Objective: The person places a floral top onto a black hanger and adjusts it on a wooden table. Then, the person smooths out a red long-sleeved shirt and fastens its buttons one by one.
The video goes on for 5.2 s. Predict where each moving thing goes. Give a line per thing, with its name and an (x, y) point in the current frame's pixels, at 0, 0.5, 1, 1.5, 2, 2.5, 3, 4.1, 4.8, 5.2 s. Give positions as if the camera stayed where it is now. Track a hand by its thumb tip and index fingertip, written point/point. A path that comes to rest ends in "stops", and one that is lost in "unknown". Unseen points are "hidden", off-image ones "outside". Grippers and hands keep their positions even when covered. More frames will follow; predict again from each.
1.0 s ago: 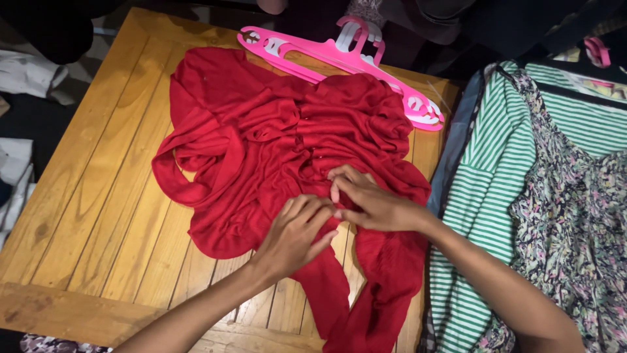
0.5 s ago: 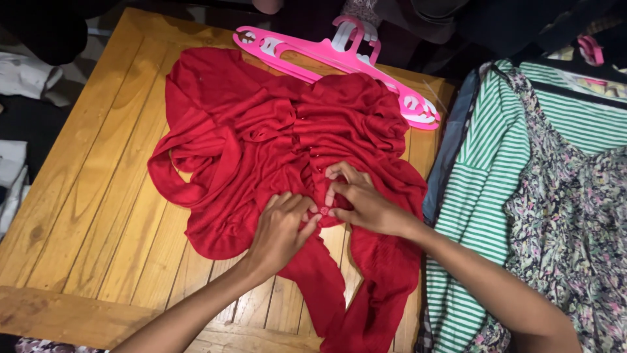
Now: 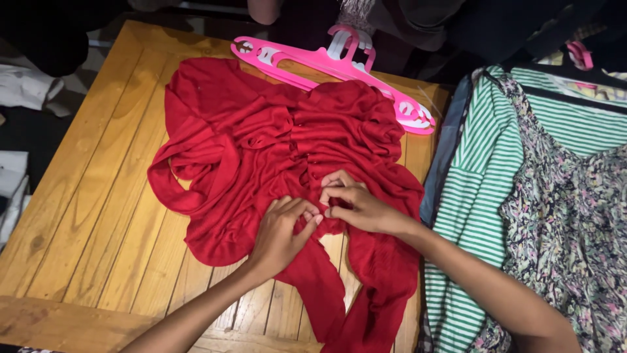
red long-sleeved shirt: (294, 176) (293, 176) (293, 177) (294, 176) (293, 176) (293, 179) (301, 194) (291, 214) (290, 235) (294, 234)
left hand: (317, 222)/(317, 217) (318, 219)/(313, 217) (317, 224)/(312, 223) (317, 218)/(314, 214) (316, 219)/(315, 209) (310, 216)/(306, 210) (289, 272)/(281, 253) (273, 156)/(258, 132) (254, 214)/(251, 201) (242, 112)/(233, 92)
right hand: (327, 216)/(323, 207) (325, 215)/(328, 211) (322, 217)/(323, 213) (324, 217)/(325, 209) (323, 216)/(324, 209) (339, 231)/(335, 209) (383, 222)/(377, 215) (327, 158)/(325, 129) (354, 206)/(366, 190) (345, 142)/(347, 122)

